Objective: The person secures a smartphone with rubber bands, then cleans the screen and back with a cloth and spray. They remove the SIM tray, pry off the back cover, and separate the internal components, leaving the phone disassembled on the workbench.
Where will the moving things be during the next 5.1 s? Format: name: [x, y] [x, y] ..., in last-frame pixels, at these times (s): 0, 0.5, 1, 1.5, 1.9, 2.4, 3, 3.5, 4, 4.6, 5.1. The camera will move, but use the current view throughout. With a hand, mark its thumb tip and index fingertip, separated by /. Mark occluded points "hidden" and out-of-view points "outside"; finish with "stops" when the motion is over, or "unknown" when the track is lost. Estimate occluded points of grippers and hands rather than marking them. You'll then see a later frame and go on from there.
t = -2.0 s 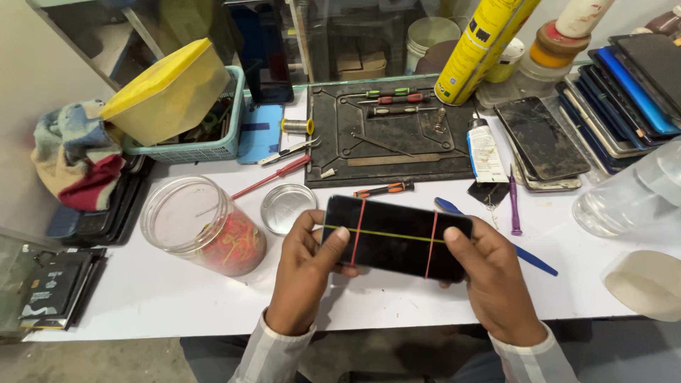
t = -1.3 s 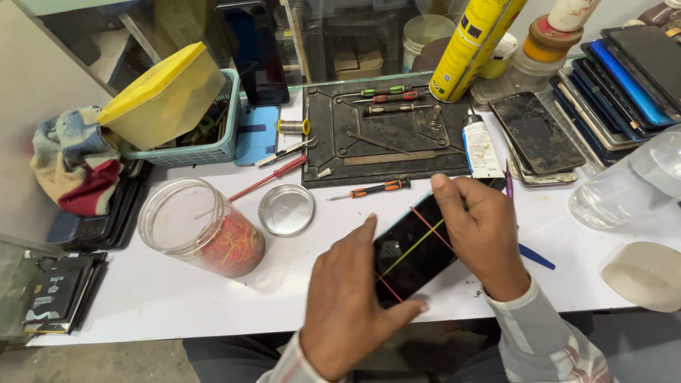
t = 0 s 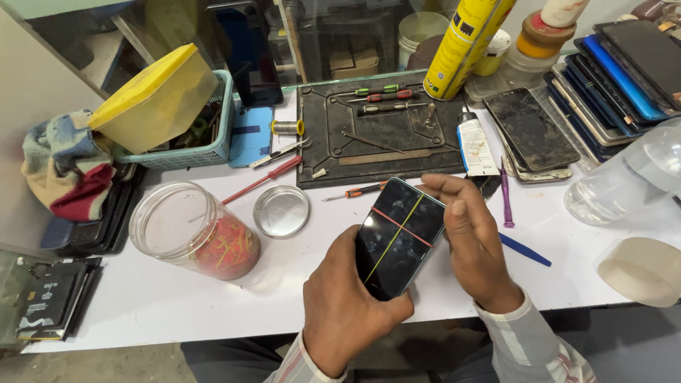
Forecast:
smartphone wrapped in rubber bands: [393, 239] [410, 218] [404, 211] [404, 234] [384, 216] [389, 229] [381, 234] [383, 240] [388, 234] [396, 243] [398, 246]
left hand: [403, 287]/[361, 229] [358, 255]/[335, 224] [356, 261]/[341, 237] [356, 252]/[369, 244] [354, 257]/[360, 241] [373, 256]/[378, 242] [369, 245]/[373, 237] [372, 252]/[374, 238] [373, 246]/[378, 236] [386, 249]/[387, 241] [388, 247]/[391, 243]
right hand: [458, 203]/[429, 186] [471, 188]/[441, 198] [465, 204]/[439, 214] [457, 201]/[426, 211] [402, 253]/[398, 267] [412, 251]/[409, 262] [403, 250]/[404, 264] [405, 254]/[404, 257] [412, 222]/[403, 245] [425, 212]/[405, 240] [423, 215]/[411, 242]

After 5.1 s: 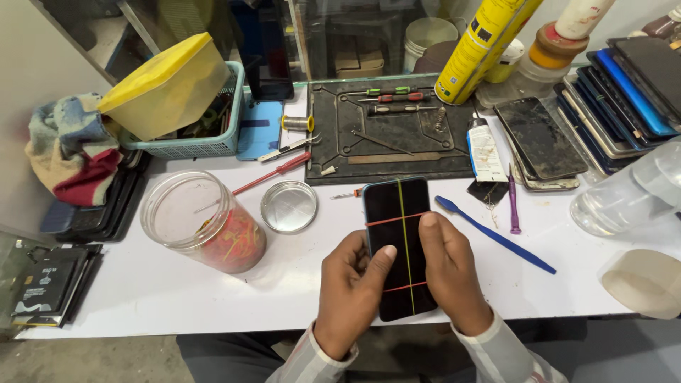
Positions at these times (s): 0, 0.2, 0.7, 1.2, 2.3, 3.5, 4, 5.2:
smartphone wrapped in rubber bands: [402, 248] [380, 233] [349, 238] [382, 230] [370, 248] [377, 242] [377, 233] [338, 55]
left hand: [392, 248]/[395, 244] [368, 235]/[376, 225] [358, 236]/[356, 209] [364, 226]/[387, 216] [374, 249]/[401, 241] [364, 250]/[376, 250] [367, 260]/[375, 242] [390, 282]/[379, 270]
right hand: [429, 218]/[414, 244] [402, 250]/[407, 264] [375, 292]/[371, 260] [413, 240]/[398, 243] [399, 247]/[395, 230] [398, 236]/[399, 258] [398, 226]/[390, 235] [350, 62]/[356, 67]

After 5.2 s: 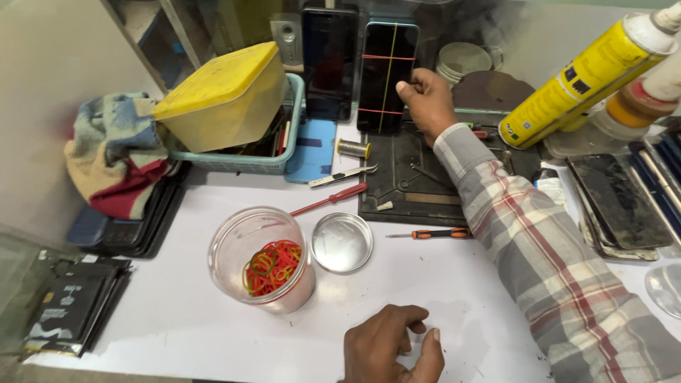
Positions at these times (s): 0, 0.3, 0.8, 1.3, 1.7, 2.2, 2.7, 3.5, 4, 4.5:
clear jar of rubber bands: [266, 262] [266, 262] [266, 262] [267, 269] [268, 174] [251, 186] stops
multicolored cloth: [117, 155] [117, 155] [117, 155] [117, 155] [129, 148] [105, 149] [351, 330] [497, 333] [479, 334] [472, 322]
black smartphone with dirty cracked screen: [617, 202] [617, 202] [617, 202] [617, 202] [617, 202] [617, 202] [617, 202] [617, 202] [586, 219] [591, 205]
left hand: [433, 336]/[421, 320] [432, 327]/[421, 315] [358, 324]/[336, 302] [244, 294]/[208, 274] [185, 171]/[121, 146] [105, 183]/[72, 152] [321, 381]/[279, 305] [495, 252]/[520, 212] [578, 210]/[610, 201] [534, 223]/[581, 163]
right hand: [399, 85]/[404, 92] [399, 93]/[410, 83] [361, 191]/[371, 146] [274, 301]/[270, 186] [254, 190]/[282, 98] [236, 288]/[241, 169] [359, 316]/[348, 258] [484, 310]/[499, 271] [468, 313]/[480, 275] [466, 313]/[479, 274]

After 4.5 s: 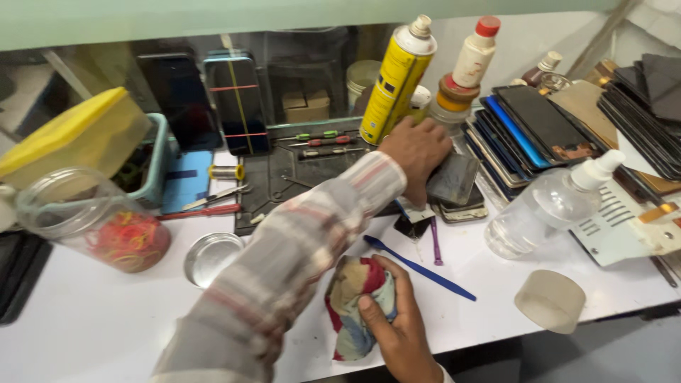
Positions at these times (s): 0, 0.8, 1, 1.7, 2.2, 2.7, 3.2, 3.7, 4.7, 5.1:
multicolored cloth: [359, 303] [400, 272] [309, 302] [280, 299] [301, 231] [294, 269] [340, 267] [303, 235] [264, 358] [292, 229]
black smartphone with dirty cracked screen: [451, 178] [302, 271] [307, 251] [295, 262] [326, 316] [321, 329] [299, 301] [313, 312] [309, 278] [317, 326]
left hand: [418, 203]/[441, 145] [262, 255]/[316, 231] [266, 231]/[345, 221] [265, 258]/[322, 236] [289, 267]/[335, 243] [279, 275]/[325, 242] [294, 251]/[323, 243] [276, 259]/[322, 236] [259, 253]/[310, 222] [260, 266]/[336, 252]
right hand: [364, 297]/[376, 260] [411, 267]/[423, 223] [324, 317]/[327, 268] [277, 322]/[281, 264] [295, 249]/[317, 202] [285, 293]/[300, 243] [340, 270]/[343, 226] [298, 242]/[314, 194] outside/[249, 331] [288, 241]/[310, 193]

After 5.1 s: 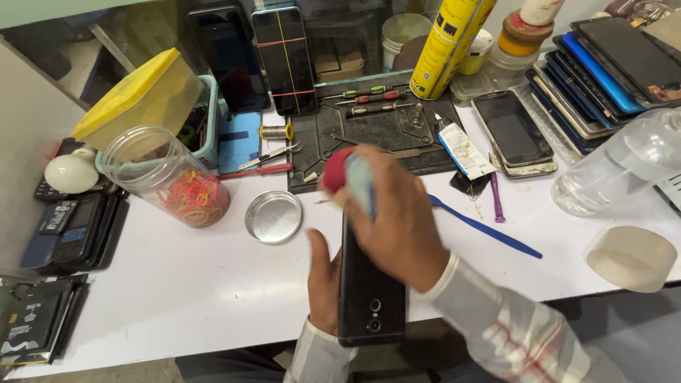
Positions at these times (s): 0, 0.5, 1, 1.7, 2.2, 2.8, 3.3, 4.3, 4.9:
multicolored cloth: [351, 181] [381, 172] [356, 282] [378, 207] [342, 298] [369, 204] [337, 299] [362, 276] [375, 289]
black smartphone with dirty cracked screen: [372, 279] [382, 269] [380, 217] [375, 267] [370, 238] [373, 278] [363, 240] [330, 241] [354, 244]
left hand: [312, 223]/[387, 210] [368, 214]/[387, 223] [361, 224]/[391, 210] [347, 197]/[377, 181] [342, 221]/[380, 206] [345, 213]/[380, 193] [332, 222]/[375, 211] [308, 219]/[345, 205] [325, 220]/[374, 199]
right hand: [341, 197]/[363, 149] [387, 181]/[391, 144] [364, 325]/[369, 267] [361, 232]/[369, 198] [326, 313]/[321, 281] [347, 216]/[353, 199] [329, 283]/[318, 256] [341, 301]/[344, 270] [366, 323]/[360, 285]

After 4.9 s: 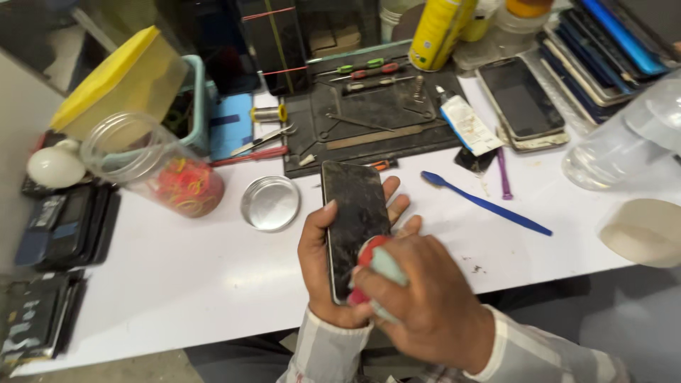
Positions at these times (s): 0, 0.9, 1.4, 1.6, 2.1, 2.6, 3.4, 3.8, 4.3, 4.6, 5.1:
multicolored cloth: [379, 274] [356, 226] [405, 164] [411, 174] stops
black smartphone with dirty cracked screen: [355, 229] [367, 282] [334, 254] [330, 250] [340, 256] [355, 257] [360, 243] [367, 239] [356, 235] [360, 237] [350, 240]
clear spray bottle: [626, 141] [626, 141] [626, 141] [626, 141] [626, 141] [654, 119] [487, 296] [429, 305] [434, 303] [436, 289] [545, 205]
left hand: [325, 206]/[375, 181] [313, 225]/[369, 202] [300, 227]/[344, 204] [287, 223]/[340, 201] [290, 221]/[347, 206] [306, 219]/[363, 209] [310, 215]/[371, 188] [321, 216]/[378, 190] [306, 216]/[355, 182] [310, 217]/[362, 185] [295, 218]/[349, 186]
right hand: [371, 308]/[363, 271] [337, 249]/[335, 214] [400, 176]/[422, 127] [540, 130]/[596, 99] [658, 107]/outside [620, 104]/outside [489, 278]/[500, 157] [409, 297]/[404, 215] [420, 301]/[410, 224] [415, 283]/[407, 197] [546, 166]/[618, 93]

